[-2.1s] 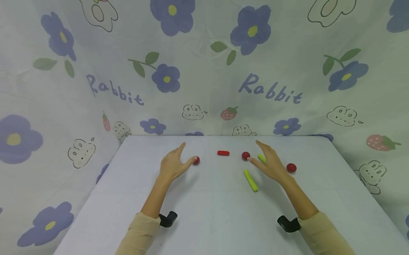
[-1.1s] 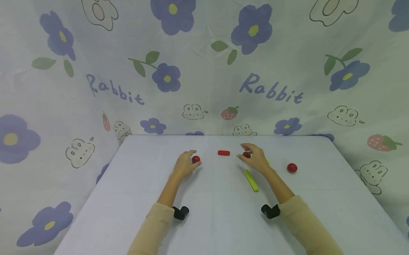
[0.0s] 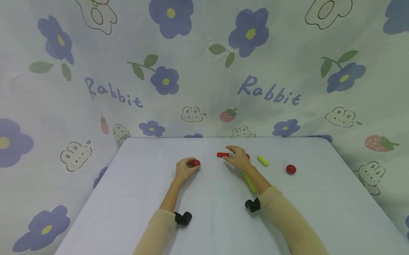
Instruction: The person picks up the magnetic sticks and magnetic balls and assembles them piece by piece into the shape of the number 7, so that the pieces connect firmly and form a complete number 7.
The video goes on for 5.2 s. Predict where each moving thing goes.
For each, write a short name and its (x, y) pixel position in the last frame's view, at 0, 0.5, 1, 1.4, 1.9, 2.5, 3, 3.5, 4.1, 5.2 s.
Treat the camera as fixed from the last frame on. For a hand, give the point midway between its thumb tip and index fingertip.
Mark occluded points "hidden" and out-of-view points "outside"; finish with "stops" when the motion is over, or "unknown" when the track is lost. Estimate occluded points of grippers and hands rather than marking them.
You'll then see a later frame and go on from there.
red magnetic ball: (196, 163) (197, 163) (197, 164) (197, 164) (198, 165) (200, 168) stops
short red magnetic stick: (222, 154) (223, 155) (223, 155) (222, 156) (219, 159) (218, 166) (217, 169) stops
left hand: (193, 164) (193, 165) (194, 165) (194, 166) (195, 166) (197, 169) stops
right hand: (222, 153) (220, 154) (220, 156) (219, 158) (217, 161) (216, 168) (214, 171) (213, 171) (213, 172) (227, 164)

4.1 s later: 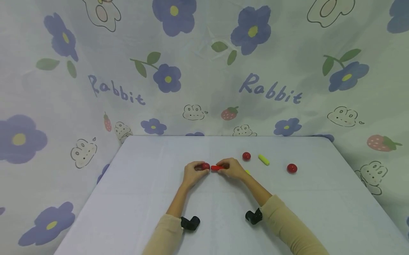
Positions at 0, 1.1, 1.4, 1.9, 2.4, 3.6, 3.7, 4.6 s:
right hand: (214, 170) (228, 162) (238, 158) (249, 153) (247, 154) (241, 157) (241, 156) (239, 159)

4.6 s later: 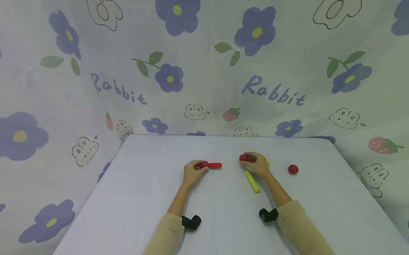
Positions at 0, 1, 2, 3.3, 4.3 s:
red magnetic ball: (243, 158) (234, 163) (230, 165) stops
right hand: (240, 159) (231, 163) (226, 167) stops

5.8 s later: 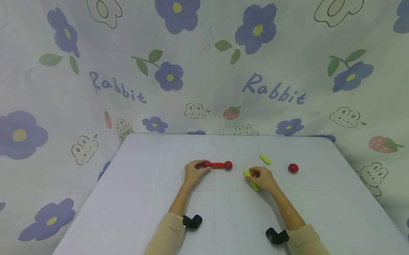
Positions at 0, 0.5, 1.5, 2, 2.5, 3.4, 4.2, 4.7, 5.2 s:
long yellow magnetic stick: (252, 181) (250, 181) (243, 180) (239, 180) (235, 180) (229, 180) stops
right hand: (246, 176) (246, 179) (241, 177) (236, 177) (233, 178) (226, 177) (224, 179) stops

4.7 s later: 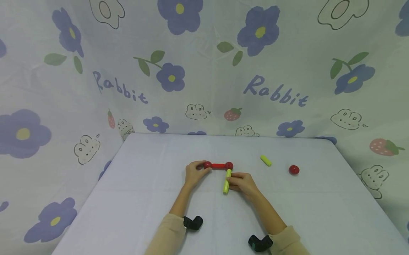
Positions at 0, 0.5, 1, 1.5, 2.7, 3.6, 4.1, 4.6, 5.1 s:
left hand: (205, 166) (204, 166) (204, 166) (204, 166) (201, 165) (220, 174) (225, 178) stops

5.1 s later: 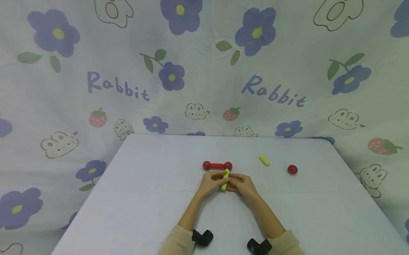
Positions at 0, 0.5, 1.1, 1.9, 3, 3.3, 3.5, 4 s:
right hand: (225, 179) (225, 179) (226, 180) (246, 172) (265, 161) (264, 161) (264, 160) (262, 165)

